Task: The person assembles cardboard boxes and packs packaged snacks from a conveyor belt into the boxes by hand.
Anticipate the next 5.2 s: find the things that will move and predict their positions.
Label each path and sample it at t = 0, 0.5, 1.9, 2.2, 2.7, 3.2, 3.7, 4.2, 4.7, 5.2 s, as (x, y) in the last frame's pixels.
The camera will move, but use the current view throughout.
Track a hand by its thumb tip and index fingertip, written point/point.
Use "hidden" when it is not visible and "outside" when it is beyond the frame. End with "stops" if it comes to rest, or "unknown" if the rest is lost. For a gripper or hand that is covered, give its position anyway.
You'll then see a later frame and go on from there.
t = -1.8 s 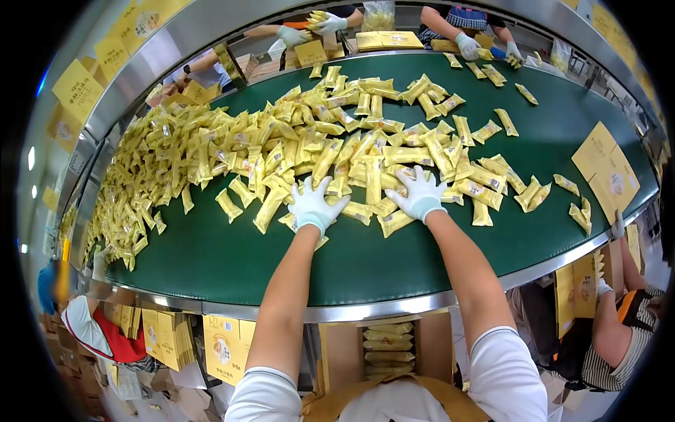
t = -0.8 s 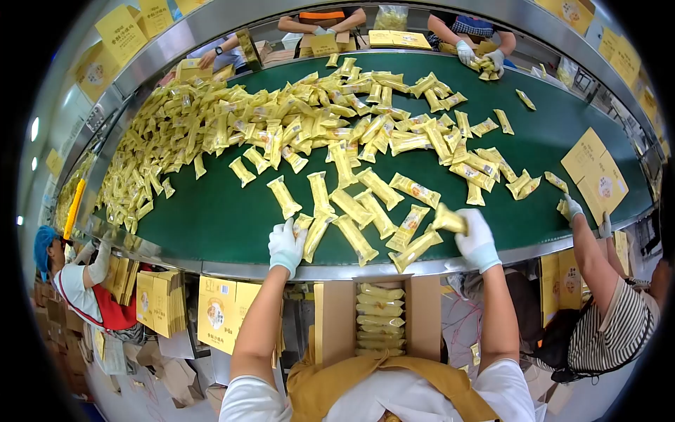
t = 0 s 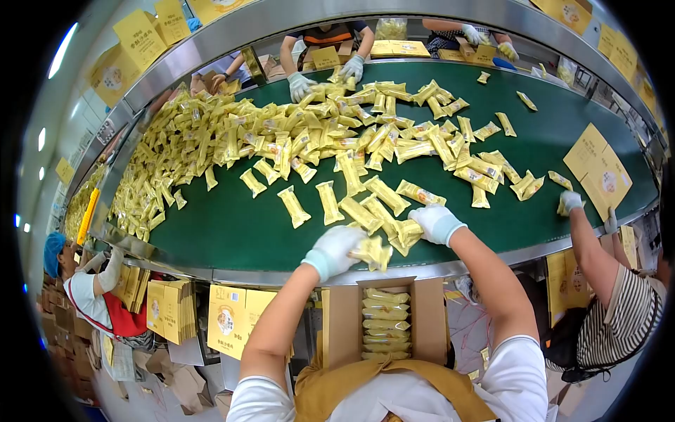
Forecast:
bunch of yellow snack packets: (368, 251) (343, 242) (307, 219) (304, 234) (291, 238) (319, 269) (373, 307) (372, 303) (365, 303) (365, 303)
bunch of yellow snack packets: (408, 232) (430, 239) (440, 224) (436, 219) (401, 299) (368, 340) (365, 351) (362, 347) (369, 340) (369, 340)
bunch of yellow snack packets: (374, 208) (374, 208) (374, 208) (374, 208) (374, 208) (374, 208) (374, 208) (374, 208) (372, 209) (358, 191)
yellow snack packet: (293, 207) (293, 207) (293, 207) (293, 207) (293, 207) (293, 207) (293, 207) (293, 207) (271, 204) (295, 250)
left hand: (361, 257)/(365, 240) (349, 259)/(346, 224) (322, 228)/(296, 208) (322, 246)/(283, 213) (292, 240)/(283, 221) (264, 261)/(311, 246) (367, 316)/(373, 287) (367, 324)/(381, 288) (284, 214)/(263, 194) (287, 192)/(263, 177)
right hand: (423, 230)/(417, 221) (427, 258)/(437, 224) (430, 252)/(440, 222) (425, 248)/(435, 203) (389, 335)/(378, 273) (364, 362)/(350, 323) (365, 367)/(362, 337) (360, 368)/(359, 338) (368, 236)/(385, 194) (349, 209)/(352, 176)

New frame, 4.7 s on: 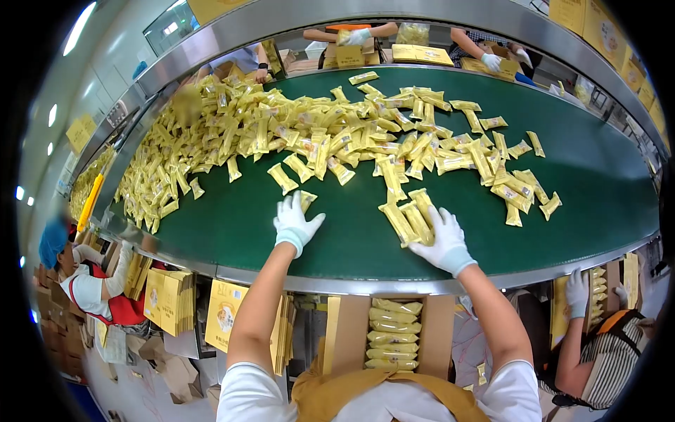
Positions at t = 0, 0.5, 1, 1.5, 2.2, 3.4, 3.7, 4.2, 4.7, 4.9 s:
bunch of yellow snack packets: (411, 219) (392, 197) (390, 225) (416, 242) (421, 236) (348, 209) (339, 226) (344, 228) (388, 240) (383, 247)
yellow snack packet: (301, 204) (326, 257) stops
left hand: (320, 216)/(298, 193) (321, 192)/(294, 174) (351, 243)/(337, 210) (314, 254)/(301, 231) (278, 249)/(274, 243) (273, 249)/(272, 246) stops
right hand: (412, 248)/(431, 206) (388, 218)/(393, 183) (393, 253)/(384, 219) (419, 273)/(415, 249) (426, 260)/(429, 241) (323, 215)/(349, 209) (323, 248)/(346, 222) (341, 261)/(347, 222) (381, 272)/(392, 232) (378, 275)/(380, 227)

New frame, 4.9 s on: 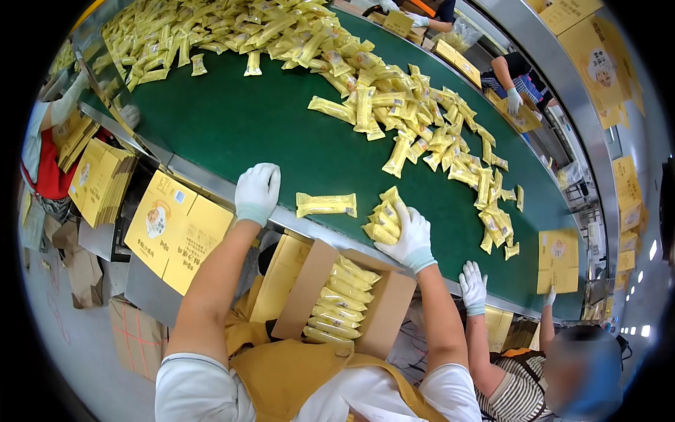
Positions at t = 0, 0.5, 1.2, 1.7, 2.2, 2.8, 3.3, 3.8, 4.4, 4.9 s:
open yellow cardboard box: (343, 302) (343, 302) (343, 302) (331, 292) (361, 264) (496, 18) outside hidden hidden hidden
bunch of yellow snack packets: (351, 281) (351, 281) (351, 281) (341, 270) (387, 253) (529, 32) hidden hidden hidden hidden
bunch of yellow snack packets: (386, 218) (379, 276) (335, 320) (329, 322) (347, 290) outside hidden hidden hidden hidden
yellow snack packet: (326, 205) (326, 205) (326, 205) (326, 205) (326, 205) (326, 205) (326, 205) (326, 205) (347, 169) (335, 195)
left hand: (276, 172)/(275, 170) (275, 171)/(274, 171) (274, 172)/(273, 172) (280, 190)/(277, 181) (322, 316)/(322, 278) outside/(421, 9) outside (294, 262)/(308, 242) (329, 137)/(326, 116) (367, 89)/(361, 81)
right hand: (378, 244)/(401, 201) (376, 311)/(401, 242) (340, 330)/(355, 289) (368, 270)/(380, 265) (430, 278)/(433, 272) (587, 144)/(578, 106) (522, 2)/(539, 2) (404, 266)/(400, 259) (398, 175)/(418, 164) (413, 110)/(423, 106)

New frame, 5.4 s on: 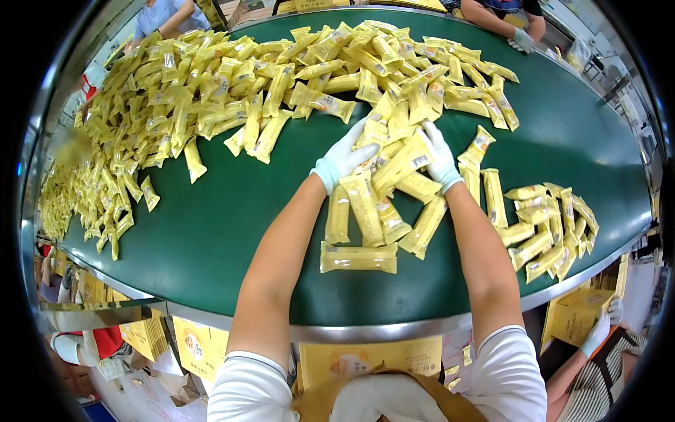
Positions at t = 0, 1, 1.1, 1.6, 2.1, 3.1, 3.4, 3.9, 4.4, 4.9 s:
heap of yellow snack packets: (388, 174) (375, 225) stops
stack of flat yellow cartons: (202, 348) (216, 339) (215, 340) (210, 343) (201, 347) (287, 364) (364, 379) (353, 378) (351, 373) (351, 359)
yellow printed cardboard box: hidden (213, 344) (212, 345) (207, 349) (199, 354) (286, 390) (364, 397) (353, 395) (349, 388) (349, 371)
left hand: (376, 148)/(376, 118) (211, 369)/(214, 367) (206, 367)/(213, 360) (195, 373)/(205, 366) (190, 375)/(193, 361) outside/(292, 421) (283, 387)/(303, 363) (285, 379)/(295, 360) (279, 367)/(276, 339) (286, 351)/(285, 333)
right hand: (414, 136)/(417, 123) (426, 321)/(428, 315) (427, 323)/(429, 317) (425, 326)/(431, 315) (424, 330)/(429, 318) (414, 404)/(408, 370) (437, 383)/(438, 360) (420, 385)/(414, 365) (428, 366)/(407, 350) (422, 342)/(411, 330)

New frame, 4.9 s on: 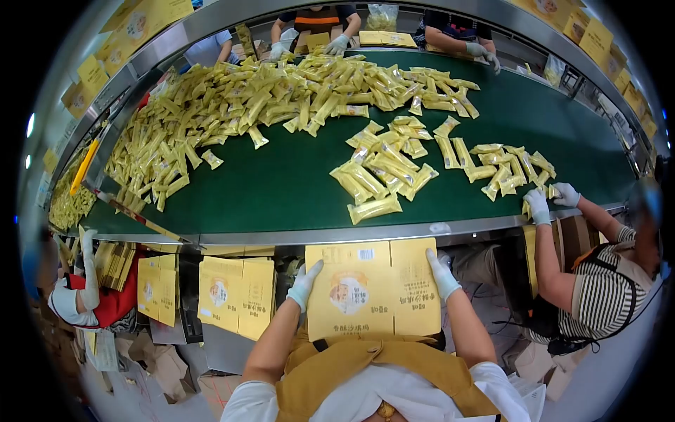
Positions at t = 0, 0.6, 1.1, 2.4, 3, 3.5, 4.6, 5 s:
yellow snack packet: (374, 209) (374, 209) (374, 209) hidden (370, 209) (339, 215) (317, 217) (317, 217)
heap of yellow snack packets: (385, 165) (385, 165) (385, 165) (385, 165) (386, 162) (342, 172) (325, 172) (325, 172)
stack of flat yellow cartons: (372, 288) (368, 291) (364, 290) (350, 280) stops
yellow printed cardboard box: (372, 288) (369, 290) (365, 290) (398, 248) (428, 123) (344, 132) (400, 269) (397, 269)
left hand: (321, 261)/(318, 260) (318, 256)/(315, 258) (315, 257)/(310, 259) (308, 273)/(292, 240) (402, 224)/(410, 204) (363, 219)/(369, 201) (312, 339)/(344, 328) (315, 327)/(343, 322)
right hand: (429, 249)/(419, 254) (421, 247)/(415, 260) (416, 251)/(416, 261) (456, 283)/(456, 258) (440, 167)/(442, 157) (383, 183)/(381, 167) (456, 240)/(457, 219) (441, 243)/(452, 221)

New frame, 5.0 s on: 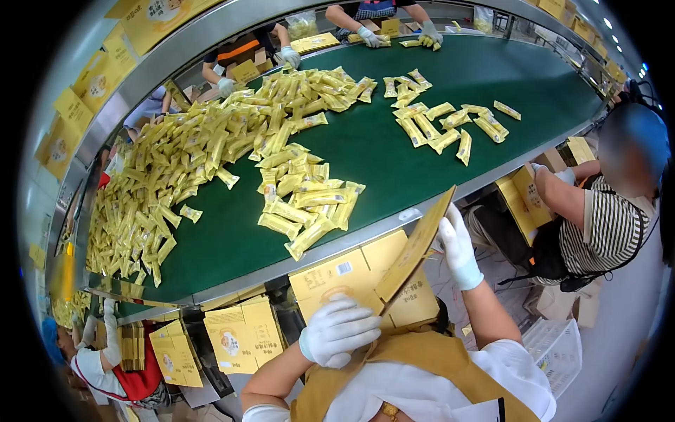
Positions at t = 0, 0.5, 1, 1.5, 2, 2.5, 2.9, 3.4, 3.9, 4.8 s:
yellow snack packet: (310, 237) (310, 237) (310, 237) (310, 237) (310, 237) (310, 237) (310, 237) (310, 237) (280, 216) (281, 236)
yellow printed cardboard box: (406, 262) (388, 290) (341, 300) (340, 305) (341, 278) (342, 300) (331, 299) (331, 292) stops
bunch of yellow snack packets: hidden hidden hidden hidden hidden hidden (282, 219) (282, 219) (249, 217) (256, 237)
bunch of yellow snack packets: hidden hidden hidden hidden hidden hidden (324, 199) (324, 199) (327, 185) (363, 213)
left hand: (350, 344)/(373, 329) (352, 360)/(338, 352) (336, 312)/(333, 300) (341, 331)/(337, 292) (309, 300)/(280, 245) (323, 313)/(321, 310) (297, 305)/(298, 302) (285, 257)/(276, 239) (282, 228)/(272, 208) (259, 253)/(252, 238)
right hand: (439, 222)/(441, 197) (445, 252)/(448, 234) (362, 331)/(371, 296) (367, 296)/(382, 238) (409, 249)/(402, 239) (357, 309)/(362, 260) (367, 295)/(376, 251) (363, 230)/(360, 210) (329, 195)/(330, 166) (361, 228)/(367, 208)

